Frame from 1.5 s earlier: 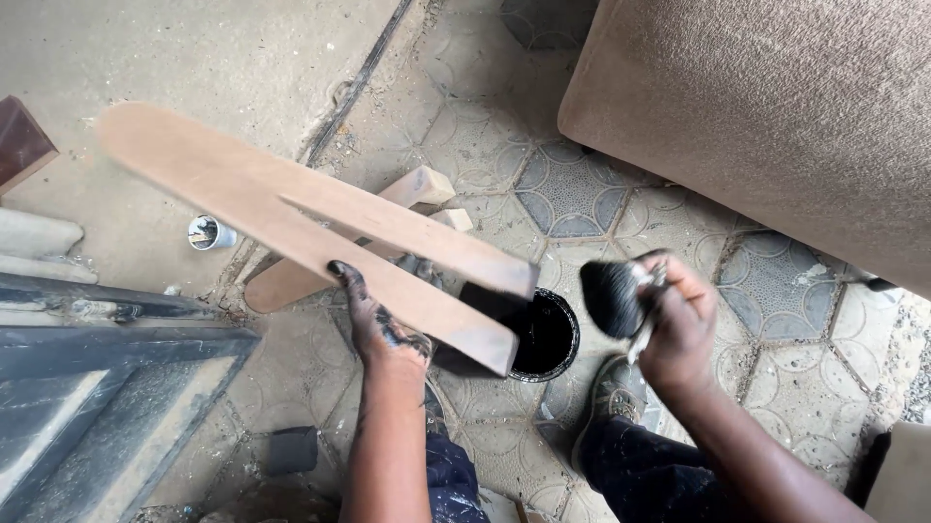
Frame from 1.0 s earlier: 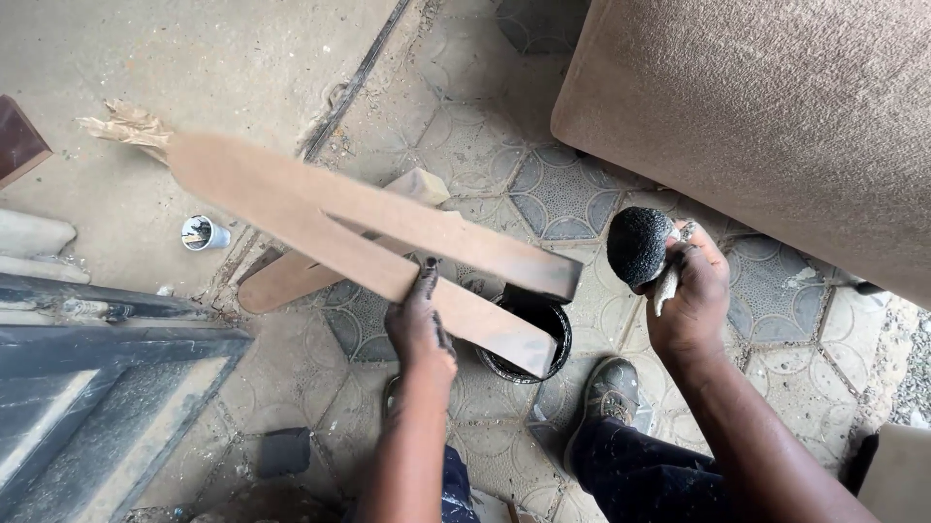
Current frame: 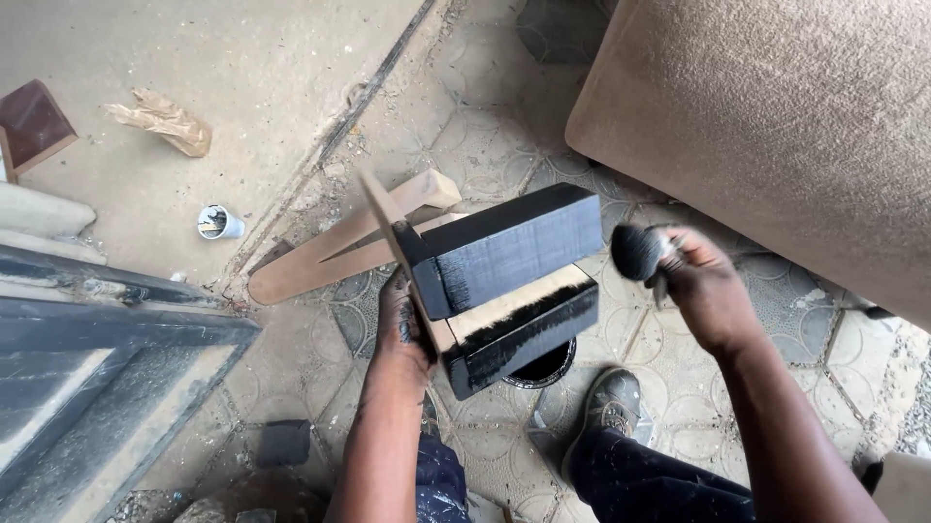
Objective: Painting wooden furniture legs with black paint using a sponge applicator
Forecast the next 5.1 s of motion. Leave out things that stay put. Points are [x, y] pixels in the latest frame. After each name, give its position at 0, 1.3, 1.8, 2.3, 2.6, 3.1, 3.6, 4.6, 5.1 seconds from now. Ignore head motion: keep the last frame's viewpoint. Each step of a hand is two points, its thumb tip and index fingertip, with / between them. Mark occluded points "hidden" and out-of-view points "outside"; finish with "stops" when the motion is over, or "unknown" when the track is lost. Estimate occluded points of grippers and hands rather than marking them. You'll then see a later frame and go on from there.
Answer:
forked wooden furniture leg with black blocks: [444, 283] [396, 247] [436, 251] [446, 265] [439, 269] [430, 269] [457, 263] [429, 287] [366, 302]
black-stained sponge applicator: [640, 253] [623, 243] [508, 304] [474, 351] [578, 389] [468, 420] [525, 416] [580, 400] [628, 336]
left hand: [405, 261]/[426, 257] [414, 282]/[403, 250] [443, 327]/[425, 255] [458, 312]/[463, 277] [454, 311]/[454, 280] [448, 303]/[460, 270] [456, 315]/[474, 269] [427, 323]/[436, 279] [409, 330]/[410, 291]
right hand: [660, 258]/[640, 243] [635, 229]/[627, 220] [535, 324]/[518, 308] [487, 395]/[485, 409] [584, 381]/[592, 387] [489, 409]/[459, 394] [536, 427]/[525, 418] [603, 406]/[572, 401] [610, 350]/[626, 335]

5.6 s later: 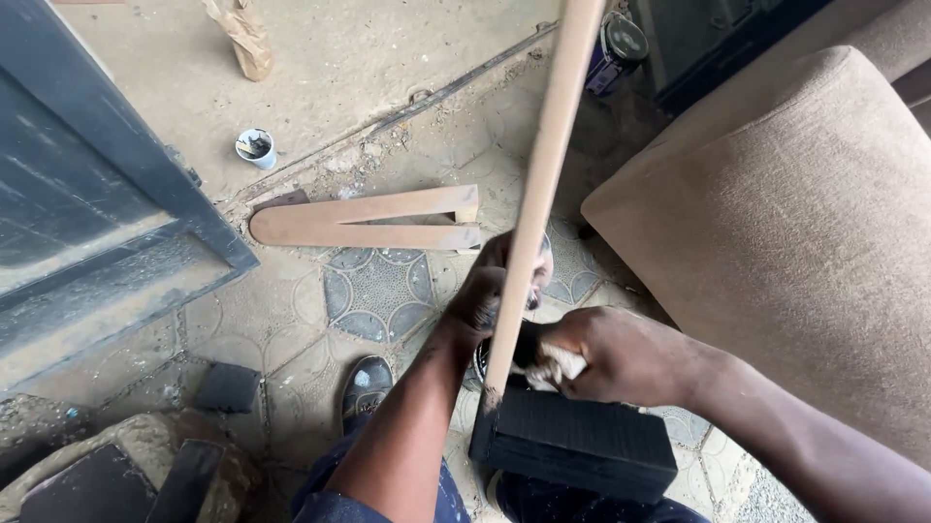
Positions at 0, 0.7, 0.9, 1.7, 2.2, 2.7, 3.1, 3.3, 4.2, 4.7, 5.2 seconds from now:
forked wooden furniture leg with black blocks: [525, 261] [516, 238] [477, 235] [425, 198] [414, 184] [415, 166] [411, 171] [409, 171] [395, 165] [398, 173] [393, 182]
black-stained sponge applicator: [538, 353] [638, 352] [665, 342] [512, 362] [499, 386] [501, 380] [509, 379] [512, 383] [506, 380] [562, 289] [530, 277]
left hand: [531, 288]/[535, 263] [510, 275]/[525, 249] [500, 233]/[498, 230] [446, 245]/[430, 243] [434, 229]/[401, 237] [438, 225]/[402, 230] [434, 230]/[401, 234] [433, 228]/[400, 233] [433, 228]/[406, 234] [431, 227]/[411, 236] [426, 221]/[408, 240]
right hand: [573, 389]/[555, 380] [665, 365]/[626, 359] [675, 357]/[651, 344] [501, 370]/[509, 358] [497, 361]/[497, 365] [508, 358]/[502, 368] [520, 360]/[511, 370] [516, 355]/[517, 373] [513, 366]/[507, 374] [573, 291]/[561, 288] [544, 269]/[549, 299]

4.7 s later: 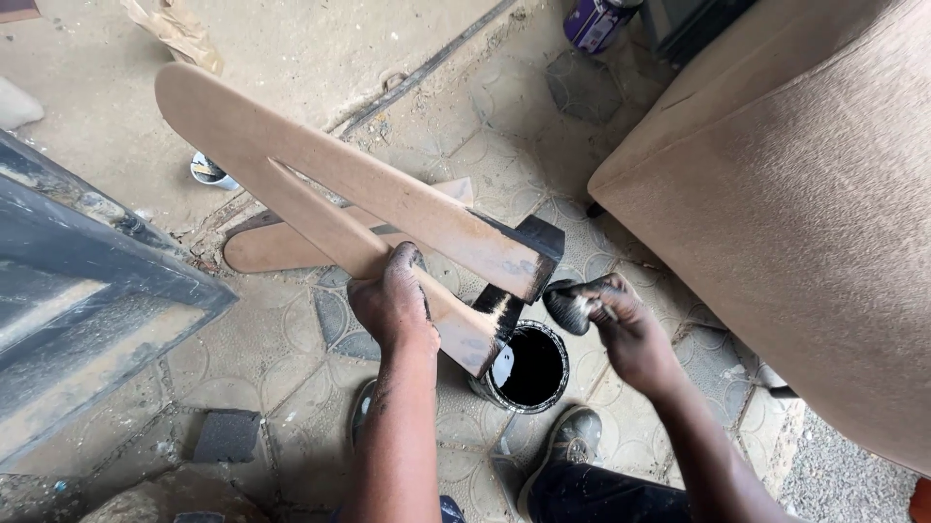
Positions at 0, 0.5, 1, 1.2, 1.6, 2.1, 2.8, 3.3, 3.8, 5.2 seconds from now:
forked wooden furniture leg with black blocks: [364, 196] [359, 208] [357, 210] [373, 205] [373, 202] [378, 202] [389, 220] [398, 239] [418, 245] [442, 266]
black-stained sponge applicator: [572, 307] [534, 303] [539, 299] [584, 282] [552, 307] [578, 298] [600, 280] [554, 351] [602, 270] [622, 252]
left hand: [412, 257]/[391, 266] [405, 251]/[388, 271] [408, 257]/[399, 270] [434, 257]/[411, 270] [440, 253]/[419, 267] [443, 255]/[422, 269] [441, 260]/[424, 271] [419, 264]/[423, 276] [432, 265]/[426, 280] [416, 252]/[437, 264]
right hand: [584, 308]/[570, 305] [549, 294]/[558, 326] [522, 295]/[533, 315] [533, 288]/[573, 266] [550, 317]/[555, 335] [561, 297]/[562, 327] [592, 258]/[609, 287] [567, 360]/[558, 346] [615, 266]/[618, 266] [609, 255]/[599, 254]

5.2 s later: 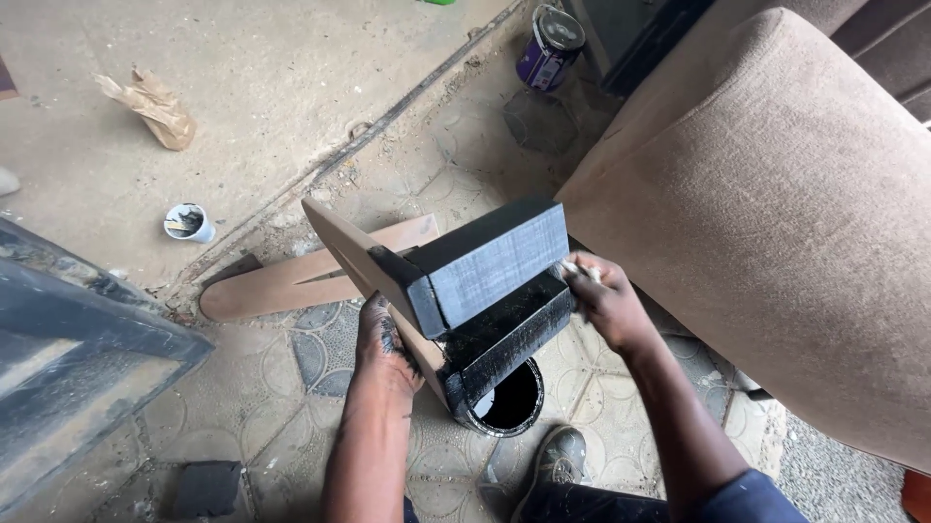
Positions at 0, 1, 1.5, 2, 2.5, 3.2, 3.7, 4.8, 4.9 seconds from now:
forked wooden furniture leg with black blocks: [407, 298] [428, 296] [416, 285] [405, 288] [425, 290] [373, 198] [388, 165] [389, 175] [390, 175]
black-stained sponge applicator: [575, 273] [593, 276] [610, 275] [626, 281] [642, 286] [492, 348] [508, 355] [532, 425] [539, 430]
left hand: [382, 286]/[403, 296] [407, 288]/[415, 300] [408, 274]/[406, 260] [412, 272]/[411, 268] [414, 276]/[414, 282] [444, 285]/[408, 285] [449, 285]/[417, 280] stops
right hand: [563, 277]/[555, 276] [592, 267]/[578, 264] [625, 263]/[608, 251] [579, 286]/[572, 282] [670, 284]/[658, 298] [522, 374]/[512, 328] [521, 354]/[526, 360] [525, 411]/[537, 447] [537, 421]/[538, 432]

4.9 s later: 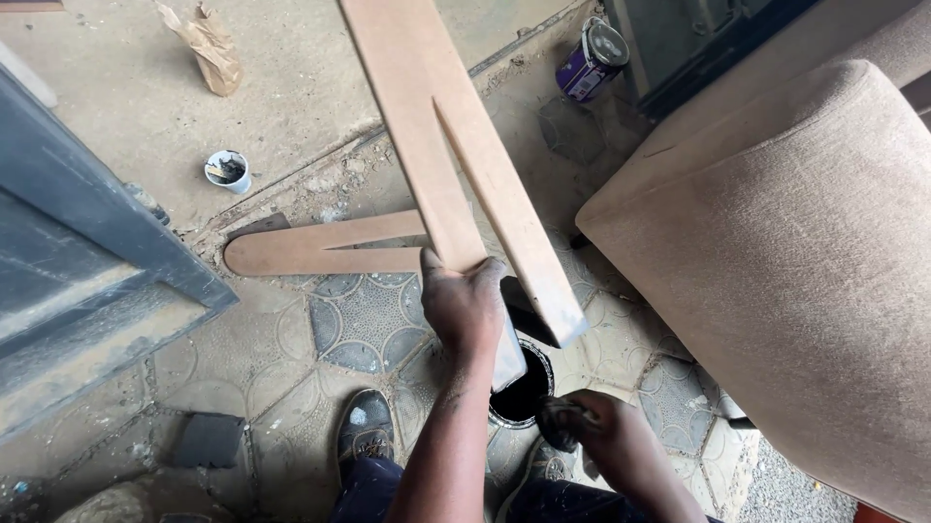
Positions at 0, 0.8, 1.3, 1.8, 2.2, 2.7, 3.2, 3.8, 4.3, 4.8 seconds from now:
forked wooden furniture leg with black blocks: [461, 145] [509, 216] [493, 206] [506, 205] [464, 182] [448, 193] [448, 204] [446, 211] [439, 206] [436, 204]
black-stained sponge applicator: [561, 421] [538, 331] [557, 448] [554, 288] [554, 370] [542, 394] [620, 340] [527, 414] [558, 412] [600, 353]
left hand: [498, 262]/[463, 251] [516, 273]/[490, 265] [498, 260]/[480, 257] [504, 260]/[492, 264] [473, 240]/[466, 240] [453, 240]/[458, 249] [449, 247]/[440, 247] [447, 243]/[443, 249] [479, 260]/[467, 255] [456, 286]/[452, 266]
right hand: [562, 412]/[559, 423] [556, 344]/[545, 318] [556, 451]/[554, 433] [564, 296]/[570, 279] [566, 373]/[552, 361] [546, 419]/[557, 397] [632, 349]/[631, 344] [540, 435]/[535, 434] [573, 424]/[565, 410] [617, 362]/[616, 354]

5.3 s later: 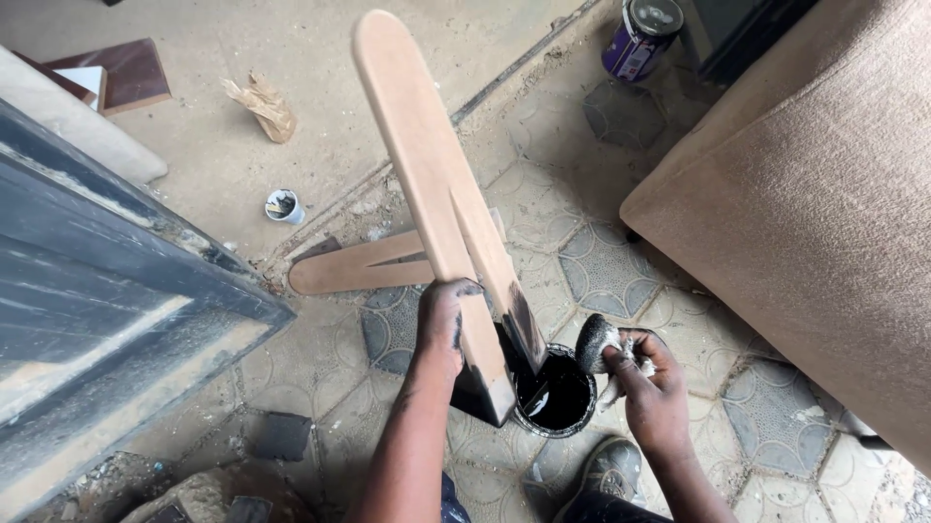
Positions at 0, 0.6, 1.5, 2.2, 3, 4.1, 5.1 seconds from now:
forked wooden furniture leg with black blocks: [454, 218] [586, 331] [548, 371] [499, 336] [480, 344] [452, 328] [451, 389]
black-stained sponge applicator: [599, 346] [692, 292] [598, 331] [581, 329] [571, 319] [590, 298] [479, 368]
left hand: [471, 290]/[476, 287] [520, 347]/[555, 328] [503, 335]/[516, 330] [514, 320]/[519, 302] [469, 345]/[471, 324] [484, 329]/[469, 299] [444, 374]/[428, 372]
right hand: [611, 352]/[609, 342] [689, 318]/[691, 302] [622, 349]/[620, 296] [601, 350]/[582, 299] [580, 338]/[580, 318] [604, 296]/[600, 301] [498, 379]/[488, 369]

